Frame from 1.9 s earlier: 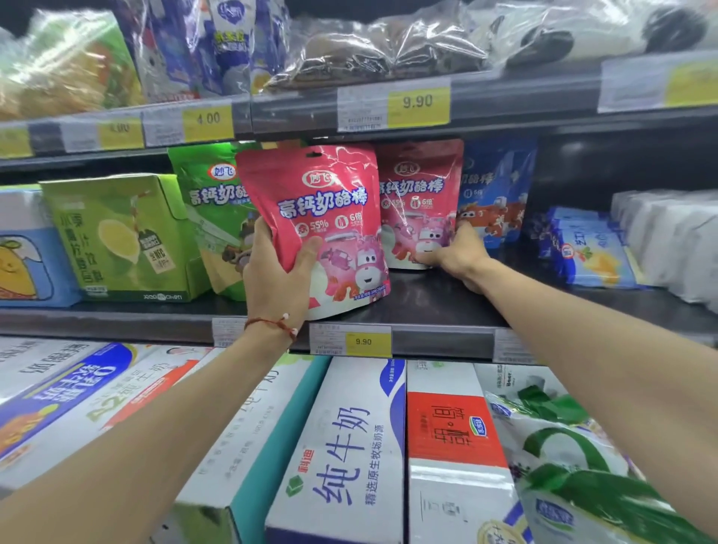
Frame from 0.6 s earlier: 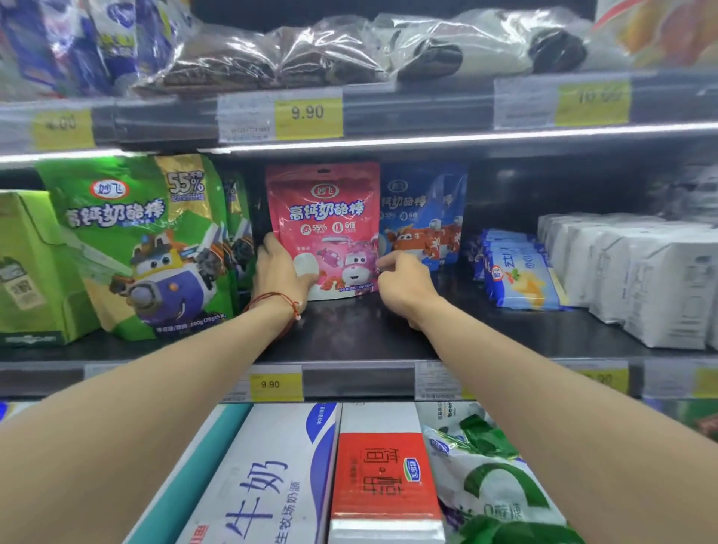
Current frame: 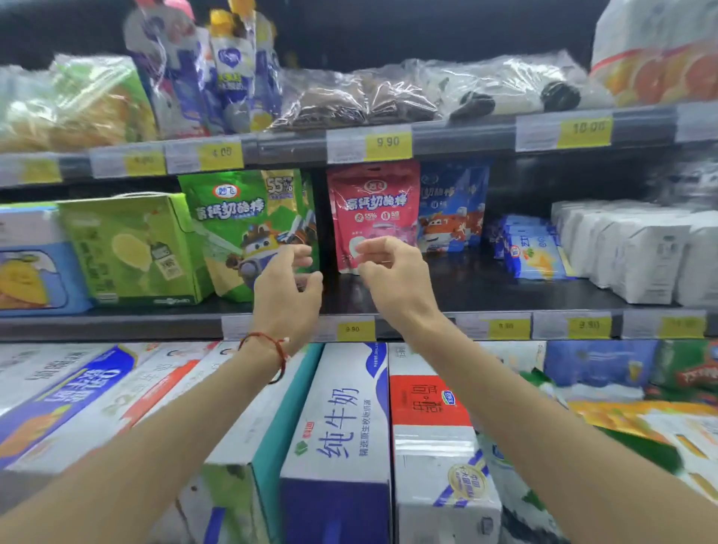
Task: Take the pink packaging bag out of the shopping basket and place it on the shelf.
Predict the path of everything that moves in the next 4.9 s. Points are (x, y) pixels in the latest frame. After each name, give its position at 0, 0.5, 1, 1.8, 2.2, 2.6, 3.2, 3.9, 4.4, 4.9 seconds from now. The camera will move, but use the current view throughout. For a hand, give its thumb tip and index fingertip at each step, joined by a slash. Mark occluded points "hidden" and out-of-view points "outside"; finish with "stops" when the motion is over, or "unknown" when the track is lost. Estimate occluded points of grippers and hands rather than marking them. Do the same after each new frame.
left hand: (317, 271)/(312, 248) outside outside unknown
right hand: (369, 264)/(356, 250) (25, 479)/outside outside unknown

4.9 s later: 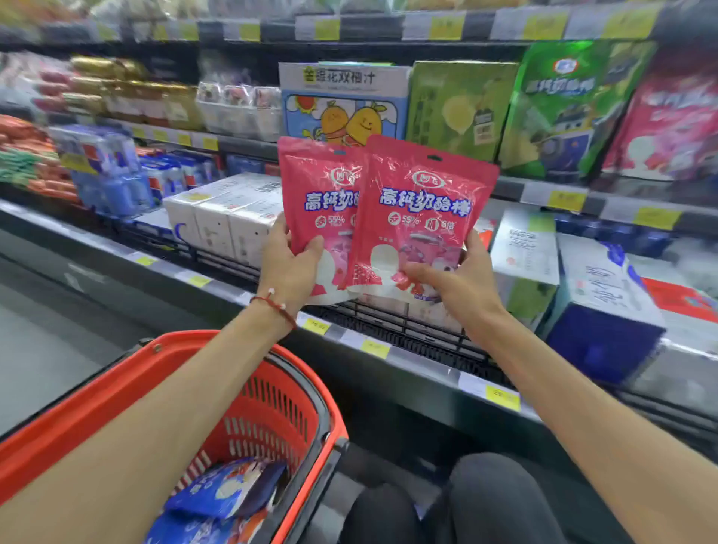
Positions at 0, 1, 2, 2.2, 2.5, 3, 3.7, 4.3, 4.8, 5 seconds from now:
pink cheese stick pouch: (322, 219) outside (651, 120) (659, 112) (650, 112) hidden hidden hidden hidden hidden
pink cheese stick pouch: (418, 220) outside outside outside outside (679, 126) (716, 117) stops
left hand: (319, 235)/(310, 213) (707, 164)/(700, 138) (651, 152)/(630, 138) (654, 146)/(639, 135) (626, 164)/(632, 138) (638, 172)/(642, 153) (659, 194)/(670, 173) (481, 336)/(485, 314) (217, 480)/(228, 446) outside/(121, 522)
right hand: (403, 272)/(433, 233) outside outside outside (707, 161)/outside (663, 153)/(698, 135) (716, 191)/(716, 180) (550, 335)/(543, 325) (287, 470)/(276, 459) (194, 515)/(183, 510)

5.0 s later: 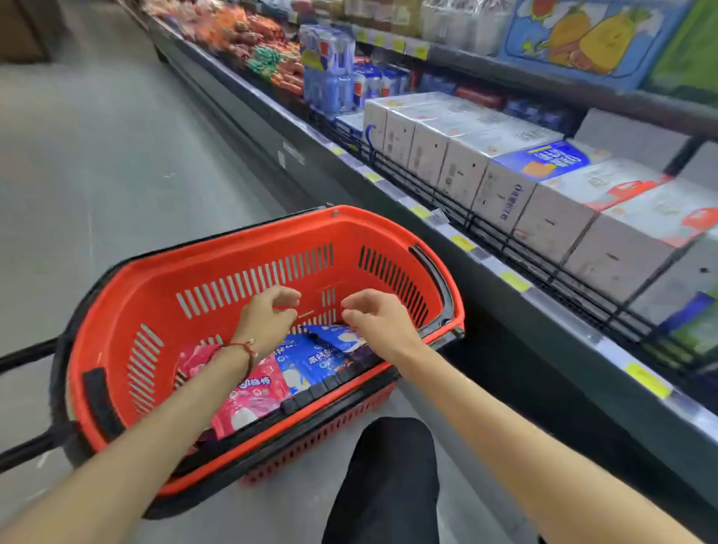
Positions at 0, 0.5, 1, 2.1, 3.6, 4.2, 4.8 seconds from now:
pink cheese stick pouch: (202, 365) (202, 365) (202, 365) (246, 342) outside outside outside
pink cheese stick pouch: (249, 395) (249, 395) (236, 388) (298, 307) outside outside outside
left hand: (290, 314)/(302, 299) (201, 364)/(189, 359) (186, 392)/(180, 397) (244, 362)/(247, 352) outside outside outside
right hand: (347, 314)/(341, 308) (276, 359)/(281, 361) (258, 403)/(275, 400) (303, 322)/(313, 322) outside outside outside

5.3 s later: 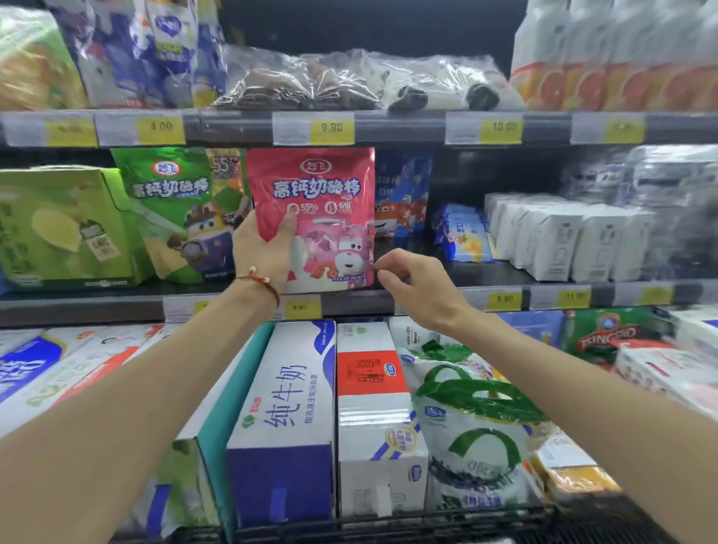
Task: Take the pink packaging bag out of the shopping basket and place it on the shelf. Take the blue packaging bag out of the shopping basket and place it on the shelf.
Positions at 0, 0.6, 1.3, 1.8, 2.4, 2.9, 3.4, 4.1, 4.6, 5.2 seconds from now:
pink cheese stick pouch: (314, 219) (314, 219) (304, 213) (304, 211) stops
left hand: (292, 208)/(291, 207) (310, 259)/(252, 201) (301, 257)/(255, 193) (325, 265)/(325, 202) (326, 267)/(322, 213) (214, 305)/(226, 273) outside unknown
right hand: (381, 272)/(376, 270) (340, 277)/(356, 241) (344, 257)/(343, 227) (349, 248)/(349, 229) (356, 253)/(349, 249) (260, 298)/(242, 298) outside unknown

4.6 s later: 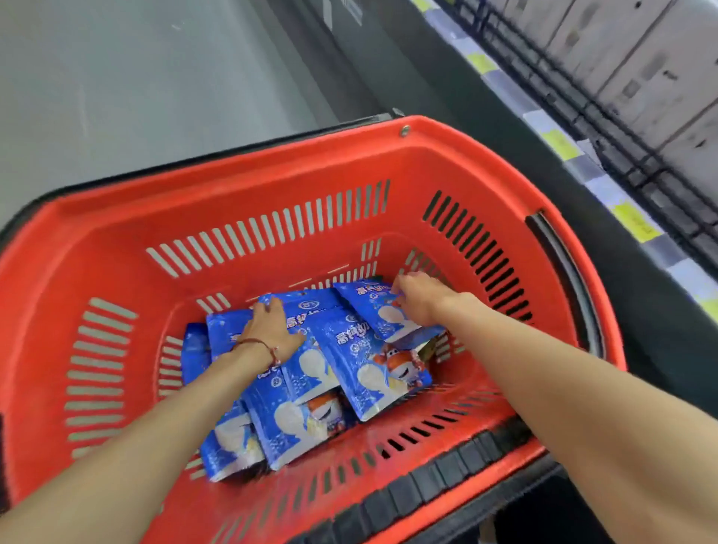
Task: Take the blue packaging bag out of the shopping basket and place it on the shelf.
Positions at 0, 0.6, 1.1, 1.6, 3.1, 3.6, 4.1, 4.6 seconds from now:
blue cheese stick pouch: (301, 342) (302, 339) (310, 333) (308, 256) hidden hidden hidden hidden
blue cheese stick pouch: (387, 311) (382, 320) (387, 310) (428, 255) hidden hidden hidden hidden
left hand: (306, 335)/(277, 305) (319, 331)/(262, 299) (310, 323)/(300, 303) (295, 250)/(286, 223) unknown
right hand: (399, 303)/(399, 292) (381, 329)/(411, 328) (380, 321)/(400, 311) (425, 285)/(472, 253) unknown

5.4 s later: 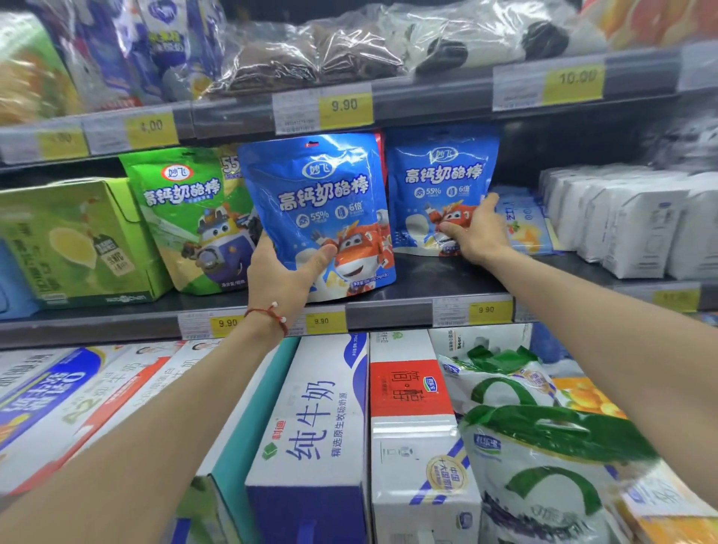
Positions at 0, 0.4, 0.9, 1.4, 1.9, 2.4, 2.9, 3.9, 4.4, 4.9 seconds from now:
blue cheese stick pouch: (321, 216) (372, 211) (442, 199) (453, 188) (448, 186) (462, 189) (462, 195) hidden hidden hidden
blue cheese stick pouch: (441, 191) (456, 193) (488, 197) hidden hidden hidden hidden hidden hidden hidden
left hand: (335, 243)/(302, 225) (373, 251)/(350, 226) (436, 238)/(410, 215) (445, 225)/(415, 211) (437, 228)/(391, 216) (434, 251)/(415, 233) (237, 344)/(250, 324) unknown
right hand: (442, 225)/(477, 204) (463, 239)/(501, 208) (509, 245)/(505, 225) (517, 245)/(505, 226) (508, 244)/(498, 235) (492, 245)/(492, 257) (300, 339)/(294, 336) unknown

